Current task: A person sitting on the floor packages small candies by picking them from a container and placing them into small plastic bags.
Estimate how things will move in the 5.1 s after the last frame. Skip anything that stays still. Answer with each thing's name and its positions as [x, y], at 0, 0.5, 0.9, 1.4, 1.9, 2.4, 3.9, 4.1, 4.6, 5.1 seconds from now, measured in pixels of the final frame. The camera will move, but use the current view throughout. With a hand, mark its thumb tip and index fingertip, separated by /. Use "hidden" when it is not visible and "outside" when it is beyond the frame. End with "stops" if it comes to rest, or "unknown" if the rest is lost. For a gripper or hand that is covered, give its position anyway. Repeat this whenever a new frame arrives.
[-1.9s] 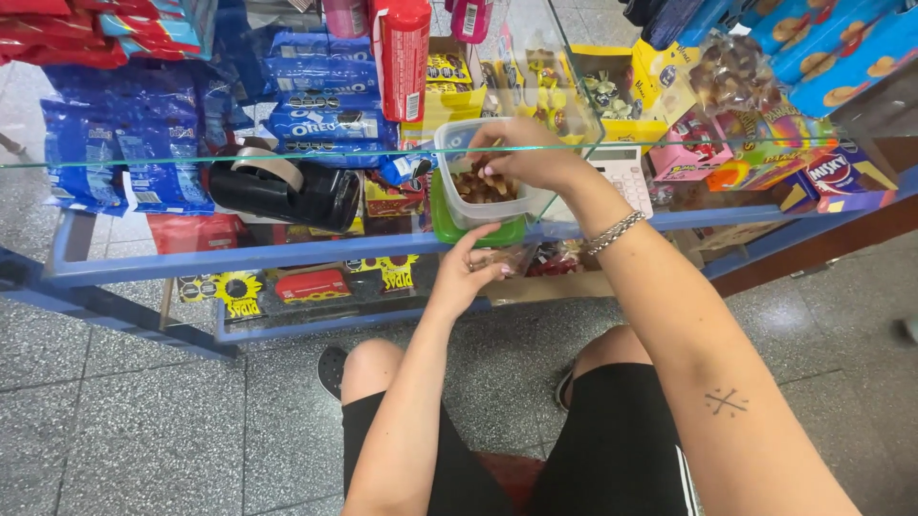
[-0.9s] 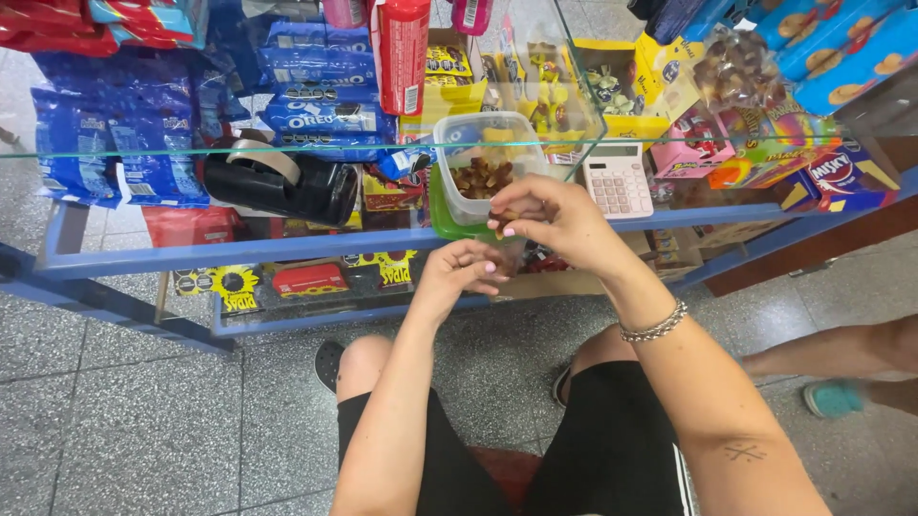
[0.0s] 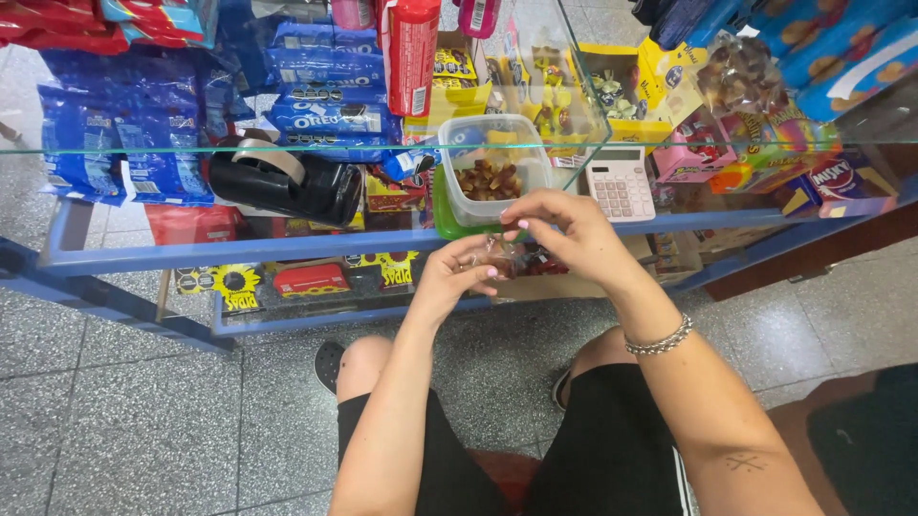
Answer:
small clear plastic bag: [499, 257] [504, 257] [497, 262] [489, 262] [494, 258] [498, 262] [541, 287] [536, 289] [532, 289] [550, 298]
handful of brown gummy candies: [514, 232] [513, 255] [502, 262] [500, 262] [497, 261] [499, 265] hidden hidden [530, 294] [550, 304]
left hand: [497, 271]/[495, 238] [497, 270]/[493, 239] [498, 271]/[495, 243] [489, 265]/[489, 241] [489, 265]/[487, 237] [490, 261]/[492, 239] [536, 280]/[544, 279] [533, 275]/[542, 270] [526, 273]/[532, 268] [553, 315]/[547, 281]
right hand: [521, 224]/[503, 213] [517, 237]/[504, 232] [498, 244]/[497, 238] [493, 269]/[495, 252] [505, 252]/[509, 254] [509, 269]/[515, 258] [550, 295]/[550, 284] [545, 291]/[544, 284] [555, 286]/[555, 284] [577, 284]/[573, 291]

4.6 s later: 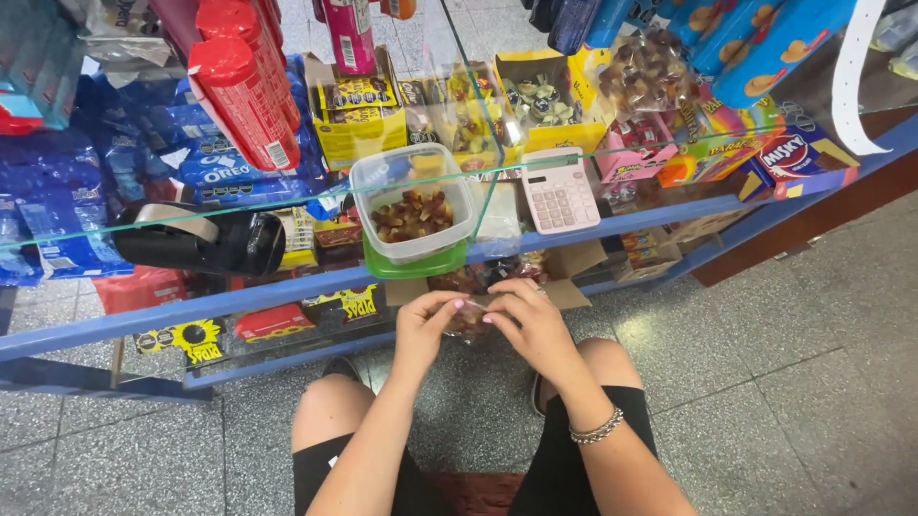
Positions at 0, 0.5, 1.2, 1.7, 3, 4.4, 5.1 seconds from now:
small clear plastic bag: [468, 318] [486, 327] [484, 319] [470, 312] [474, 328] [488, 330] [482, 326]
handful of brown gummy candies: [466, 324] [486, 332] [483, 324] [467, 316] [474, 334] hidden [482, 330]
left hand: [463, 301]/[468, 295] [494, 342]/[489, 306] [475, 314]/[479, 306] [481, 328]/[469, 292] [470, 311]/[475, 309] [496, 334]/[494, 327] [471, 315]/[475, 304]
right hand: [489, 313]/[489, 312] [505, 312]/[502, 318] [495, 317]/[493, 291] [483, 318]/[484, 314] [485, 315]/[487, 315] [490, 312]/[489, 310] [497, 310]/[497, 309]

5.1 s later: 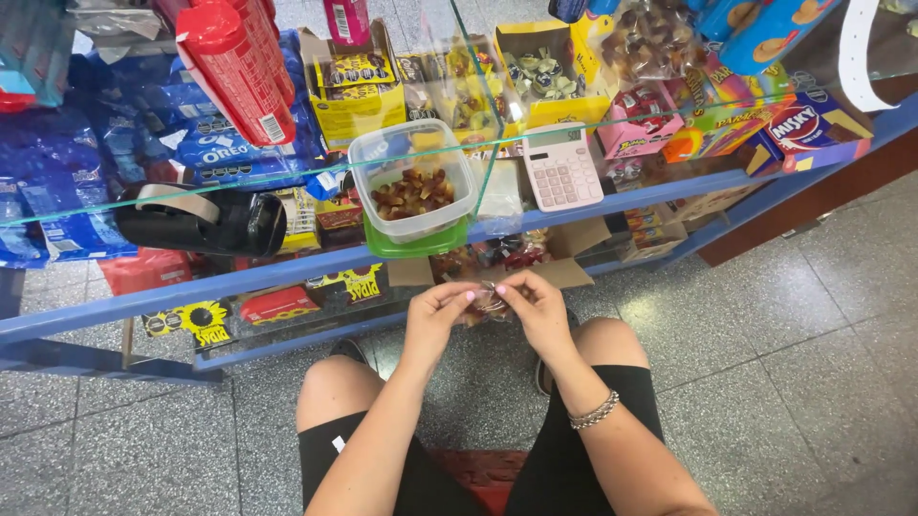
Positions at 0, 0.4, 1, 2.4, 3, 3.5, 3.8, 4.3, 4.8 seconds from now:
small clear plastic bag: [485, 304] [489, 299] [487, 304] [449, 273] [317, 251] [316, 256] [315, 253] [366, 264] [418, 276]
piece of clear adhesive tape: hidden hidden hidden hidden [240, 201] [254, 199] [262, 213] [280, 207] [434, 285]
left hand: [474, 293]/[478, 283] [476, 293]/[477, 278] [469, 291]/[471, 284] [431, 284]/[424, 269] [323, 261]/[314, 252] [320, 260]/[315, 253] [319, 262]/[315, 253] [319, 260]/[314, 252] [417, 281]/[410, 265]
right hand: [499, 288]/[500, 287] [501, 284]/[497, 279] [502, 282]/[501, 278] [511, 274]/[496, 260] [243, 212]/[261, 212] [259, 207]/[267, 211] [268, 218]/[281, 220] [286, 211]/[289, 213] [437, 294]/[450, 239]

